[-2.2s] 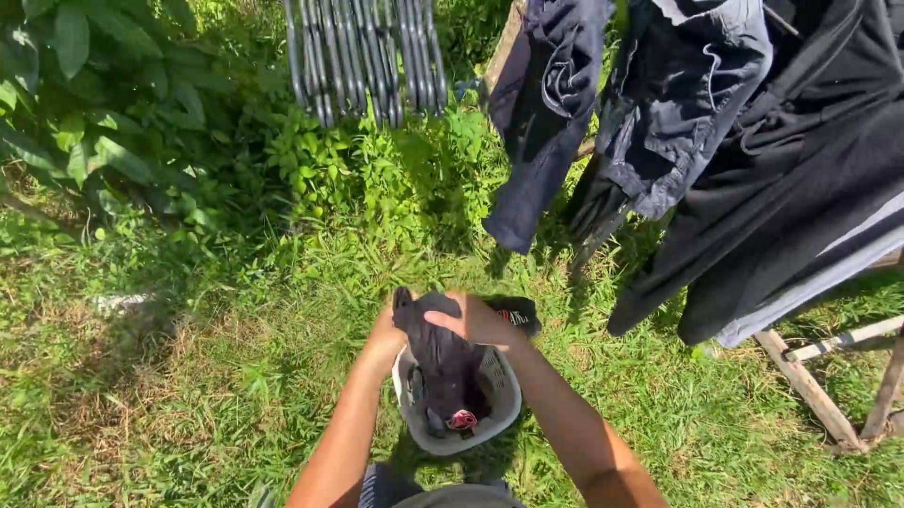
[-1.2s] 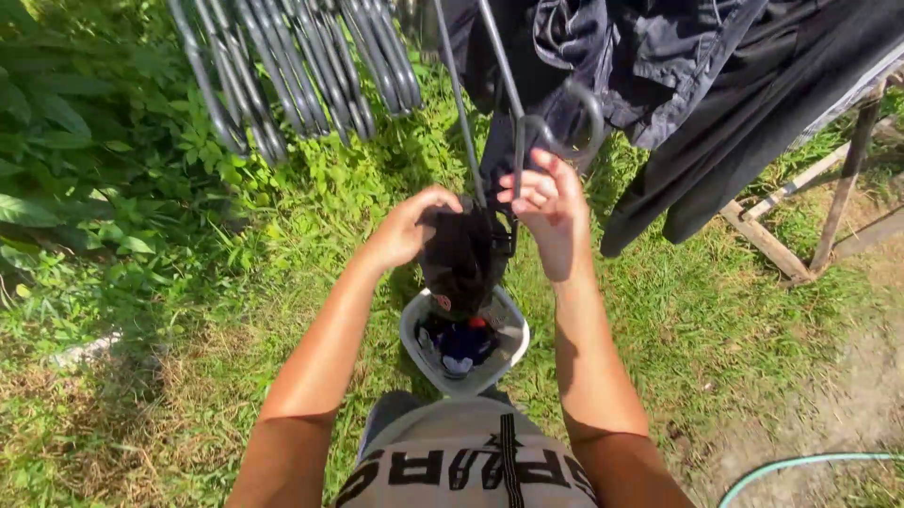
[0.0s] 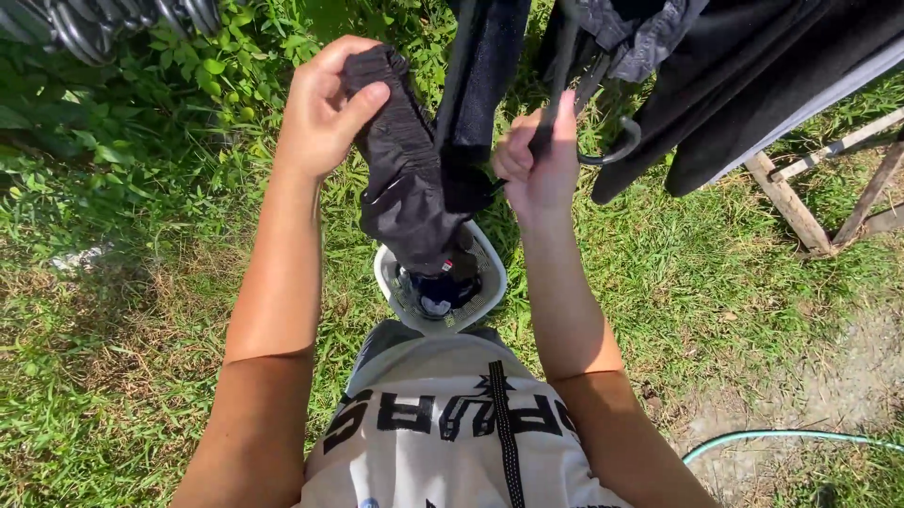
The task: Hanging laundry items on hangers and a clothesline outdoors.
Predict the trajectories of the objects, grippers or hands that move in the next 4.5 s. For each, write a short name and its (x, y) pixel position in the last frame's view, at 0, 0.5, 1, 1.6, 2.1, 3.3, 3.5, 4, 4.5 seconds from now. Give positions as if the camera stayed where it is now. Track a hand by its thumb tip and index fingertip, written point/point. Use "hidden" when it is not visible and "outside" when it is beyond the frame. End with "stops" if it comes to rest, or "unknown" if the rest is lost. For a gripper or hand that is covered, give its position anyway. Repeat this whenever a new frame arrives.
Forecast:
black pants with red logo: (407, 176) (420, 174) (451, 197) (422, 202) (474, 193) (418, 201) (449, 211) (482, 200) (501, 159)
dark plastic hanger: (565, 92) (469, 121) (527, 92) (512, 145) (580, 118) (447, 146) (466, 157) (496, 126) (477, 77)
left hand: (380, 96)/(378, 67) (285, 71)/(287, 59) (377, 112)/(379, 111) (414, 158)/(406, 136) (433, 205)/(430, 173) (303, 86)/(323, 60) (360, 115)/(370, 87) (424, 166)/(400, 137) (374, 125)/(345, 105)
right hand: (576, 101)/(530, 153) (532, 131)/(548, 190) (572, 34)/(588, 79) (469, 180)/(490, 164) (520, 129)/(547, 151) (480, 158)/(494, 209) (462, 175)/(507, 202) (510, 133)/(521, 133) (677, 125)/(667, 93)

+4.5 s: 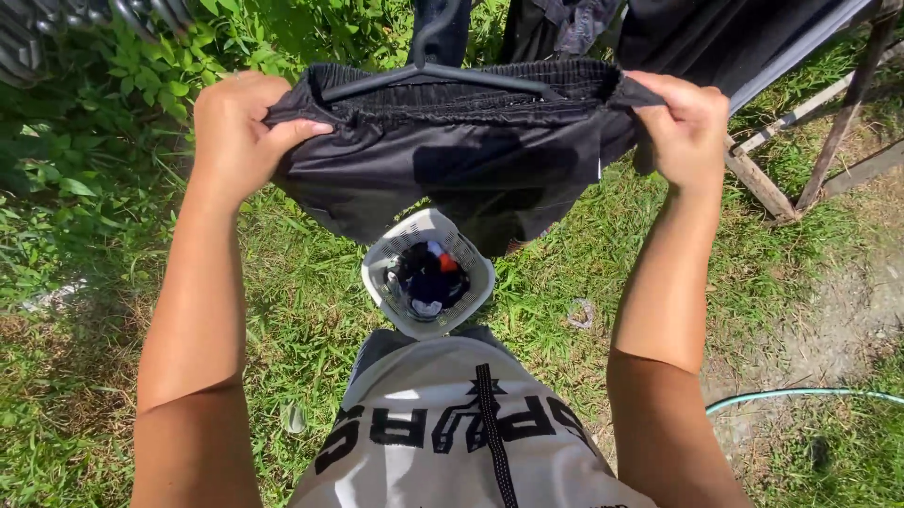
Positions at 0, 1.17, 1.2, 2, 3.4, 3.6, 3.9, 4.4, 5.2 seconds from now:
black pants with red logo: (459, 155) (490, 30) (495, 32) (479, 51) (468, 79) (483, 24) (487, 76) (439, 186) (439, 186)
dark plastic hanger: (427, 75) outside outside outside outside outside hidden hidden hidden
white laundry basket: (428, 275) (428, 275) (428, 275) (428, 275) (428, 275) (428, 275) (428, 275) (428, 275) (447, 268)
left hand: (326, 130)/(295, 112) outside outside outside outside outside unknown
right hand: (625, 110)/(613, 79) outside outside outside (482, 0)/outside outside outside (486, 253)/(481, 231) (521, 259)/(532, 250)

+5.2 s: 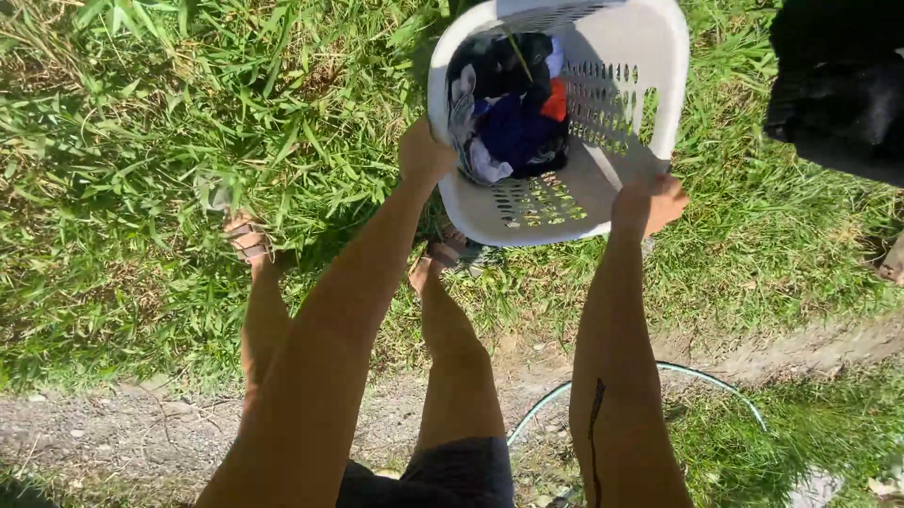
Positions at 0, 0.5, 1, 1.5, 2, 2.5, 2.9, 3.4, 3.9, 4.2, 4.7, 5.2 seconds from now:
white laundry basket: (558, 120) (306, 121) (301, 136) (346, 139) stops
small white shirt: hidden hidden hidden (404, 82) (402, 82) (369, 43) (356, 85) (329, 172) (392, 333) (296, 350) (295, 353) (28, 354)
pile of mixed clothes: (508, 110) (508, 110) (508, 110) (314, 109) (303, 93) (341, 54) outside stops
left hand: (453, 144)/(434, 121) (184, 163)/(160, 141) (190, 147)/(136, 96) (324, 186)/(335, 139) (345, 87)/(353, 55) (361, 136)/(365, 97) (327, 107)/(328, 81) (254, 172)/(250, 127) outside/(245, 351) unknown
right hand: (638, 169)/(664, 171) (432, 192)/(443, 191) (345, 175)/(357, 139) (387, 147)/(399, 124) (375, 125)/(388, 118) (431, 59)/(438, 55) (358, 140)/(372, 105) (279, 308)/(364, 169) outside outside (150, 259)/(69, 162) unknown

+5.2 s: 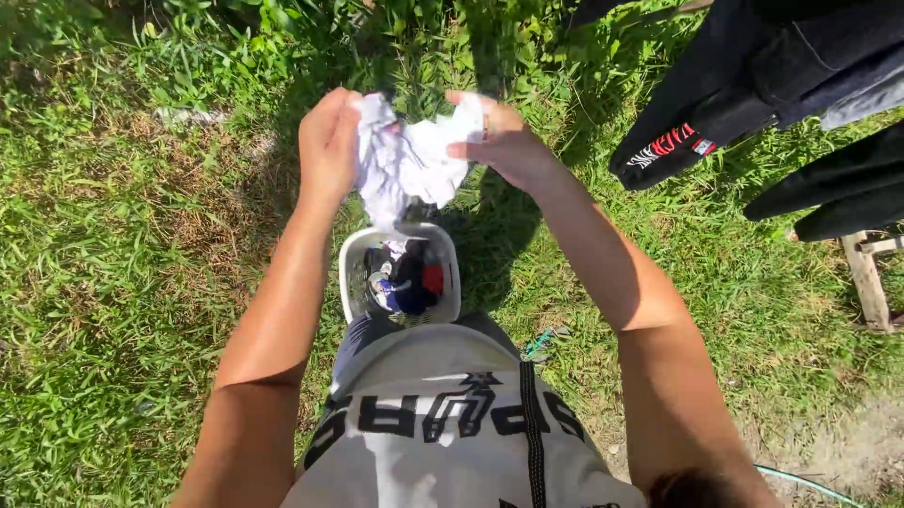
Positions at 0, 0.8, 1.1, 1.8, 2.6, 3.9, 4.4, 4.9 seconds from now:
small white shirt: (410, 158) (438, 153) (435, 148) (462, 119) (461, 140) (424, 240) (393, 177) (422, 187)
dark plastic hanger: hidden hidden hidden hidden hidden outside (647, 58) (488, 153)
left hand: (362, 113)/(362, 118) (403, 77)/(416, 73) (308, 39)/(324, 53) (447, 45)/(464, 42) (381, 65)/(365, 55) (431, 187)/(436, 183) (366, 120)/(392, 102) (445, 144)/(462, 125)
right hand: (457, 135)/(453, 103) (451, 197)/(468, 145) (478, 124)/(491, 135) (489, 125)/(492, 107) (525, 73)/(538, 50) outside (700, 160)/(693, 120) (565, 190)/(555, 162)

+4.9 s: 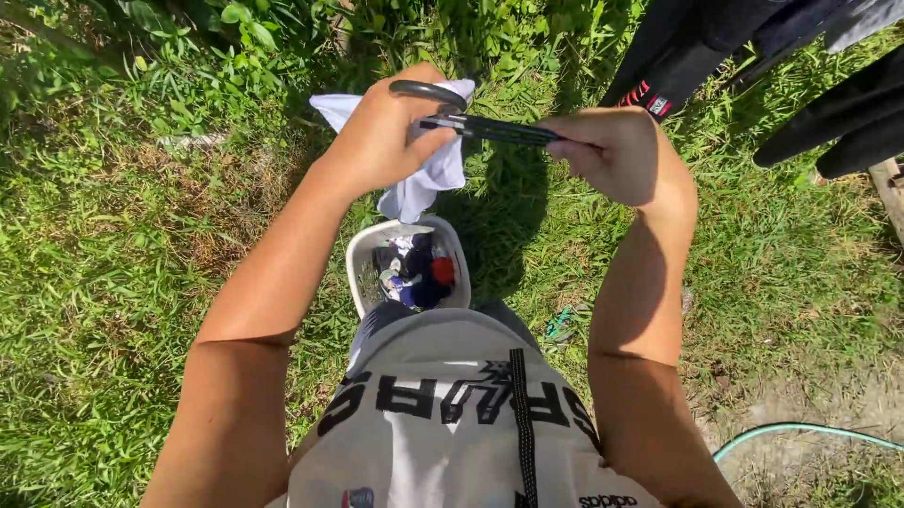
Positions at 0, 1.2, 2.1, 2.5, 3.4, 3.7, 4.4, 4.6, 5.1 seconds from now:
small white shirt: (417, 169) (479, 175) (576, 208) (585, 152) outside (622, 5) (722, 109) (687, 117) (592, 159)
dark plastic hanger: (473, 127) (534, 119) (618, 107) outside outside outside hidden hidden hidden
left hand: (429, 123)/(443, 101) (467, 146)/(473, 81) (538, 49)/(523, 15) outside outside unknown
right hand: (556, 156)/(543, 129) (574, 142)/(574, 123) (682, 231)/(678, 207) (680, 64)/(687, 73) outside outside (614, 191)/(618, 184) (587, 196)/(574, 203) (653, 201)/(641, 200)

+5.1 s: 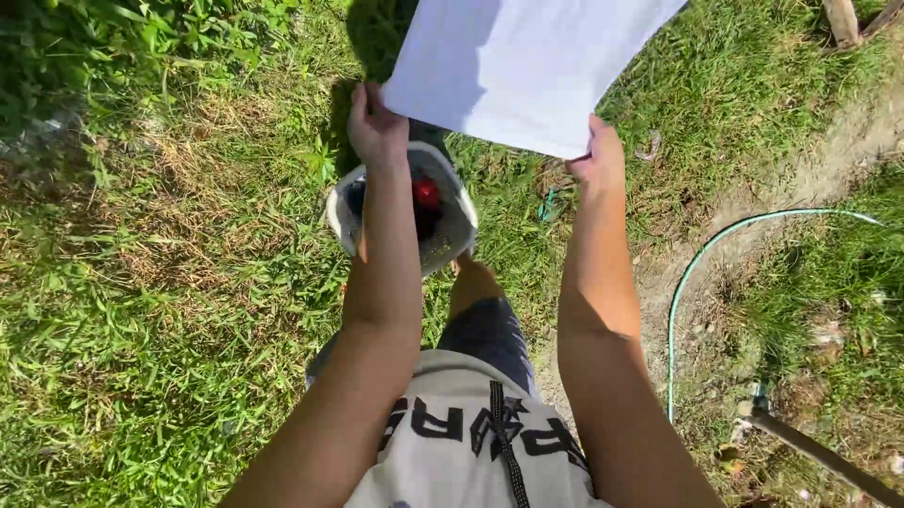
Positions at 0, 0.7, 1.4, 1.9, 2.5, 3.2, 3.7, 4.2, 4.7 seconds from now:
white laundry basket: (410, 209) (410, 209) (410, 209) (410, 209) (402, 260) (405, 247) (408, 258) (393, 280) (379, 282)
small white shirt: (516, 63) (433, 2) (412, 58) hidden hidden hidden hidden hidden hidden
pile of mixed clothes: (421, 209) (421, 209) (421, 209) (358, 222) (370, 256) (363, 254) (370, 261) (372, 268) (356, 270)
left hand: (361, 94)/(357, 85) (331, 98)/(340, 93) (301, 131)/(299, 128) (339, 304)/(355, 295) (368, 261)/(354, 254) (374, 242)/(367, 234) (364, 232)/(357, 228) (359, 226)/(349, 229) (394, 289)/(385, 289)
right hand: (591, 115)/(578, 113) outside (742, 43)/(696, 46) (386, 236)/(383, 226) (415, 263)/(413, 247) (356, 227)/(352, 220) (381, 243)/(376, 238) (434, 255)/(419, 252) (419, 239)/(412, 234)

